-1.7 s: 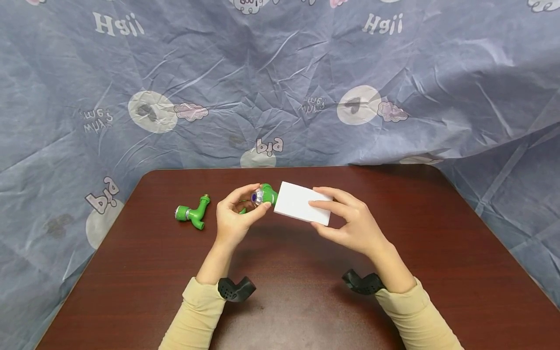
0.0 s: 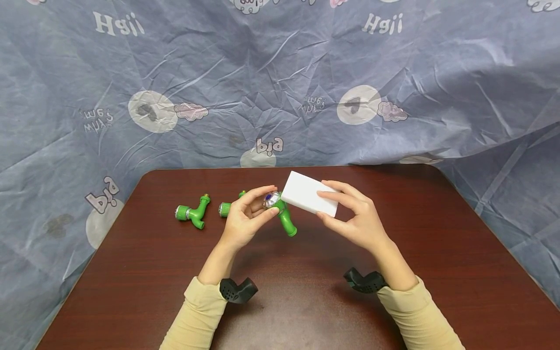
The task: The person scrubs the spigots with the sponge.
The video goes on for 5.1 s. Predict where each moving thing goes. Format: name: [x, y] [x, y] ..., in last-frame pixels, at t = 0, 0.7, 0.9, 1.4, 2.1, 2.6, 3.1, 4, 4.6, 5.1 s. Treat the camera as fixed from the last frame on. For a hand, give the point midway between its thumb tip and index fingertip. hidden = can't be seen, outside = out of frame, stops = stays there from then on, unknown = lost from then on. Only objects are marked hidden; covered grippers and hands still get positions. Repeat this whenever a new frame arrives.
green plastic spigot: [282, 209] [284, 227] [281, 214] [281, 212] [282, 211] [273, 205] [269, 202] [284, 212] stops
white rectangular sponge: [310, 194] [299, 202] [305, 198] [306, 197] [305, 198] [305, 203] [305, 206] [305, 202] stops
right hand: [326, 206] [317, 213] [320, 209] [320, 209] [320, 209] [322, 214] [322, 215] [320, 211] stops

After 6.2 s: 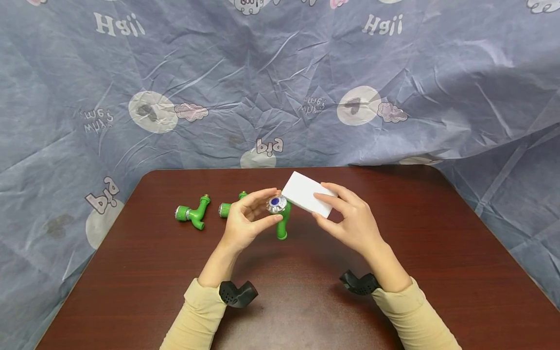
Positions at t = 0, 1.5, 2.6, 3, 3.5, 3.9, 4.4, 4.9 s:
green plastic spigot: [283, 211] [280, 208] [276, 207] [277, 209] [286, 219] [287, 219] [290, 220] [287, 227]
white rectangular sponge: [308, 195] [305, 197] [306, 200] [306, 198] [300, 201] [298, 201] [301, 201] [296, 205]
left hand: [284, 205] [280, 199] [273, 200] [278, 207] [284, 212] [283, 214] [278, 210] [272, 207]
right hand: [323, 206] [319, 208] [322, 210] [323, 208] [313, 212] [312, 213] [316, 212] [312, 217]

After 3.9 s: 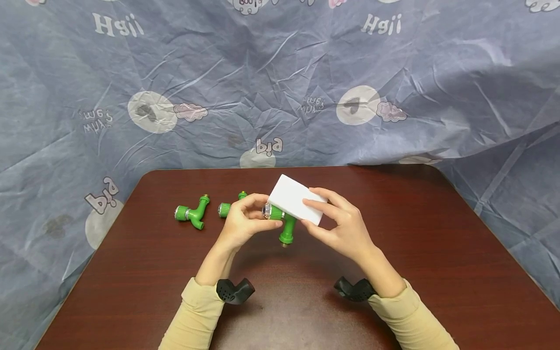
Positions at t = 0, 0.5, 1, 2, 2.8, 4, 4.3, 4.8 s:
green plastic spigot: [286, 219] [289, 220] [286, 226] [292, 222] [284, 203] [269, 206] [269, 203] [264, 217]
white rectangular sponge: [297, 200] [300, 200] [295, 205] [302, 200] [314, 185] [310, 199] [305, 200] [297, 205]
left hand: [282, 214] [277, 209] [271, 206] [274, 205] [273, 206] [270, 199] [277, 203] [284, 209]
right hand: [311, 212] [315, 212] [311, 217] [315, 214] [327, 198] [328, 210] [322, 211] [312, 216]

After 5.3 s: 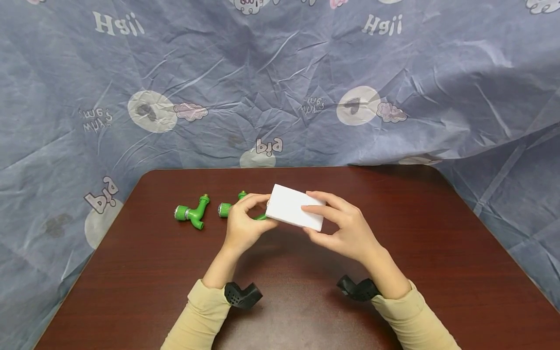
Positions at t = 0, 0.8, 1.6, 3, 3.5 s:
green plastic spigot: [262, 218] [278, 206] [280, 204] [277, 216] [277, 216]
white rectangular sponge: [295, 207] [306, 191] [316, 189] [317, 204] [317, 208]
left hand: [284, 208] [277, 203] [272, 205] [271, 213] [270, 212]
right hand: [311, 218] [320, 204] [328, 199] [327, 211] [327, 215]

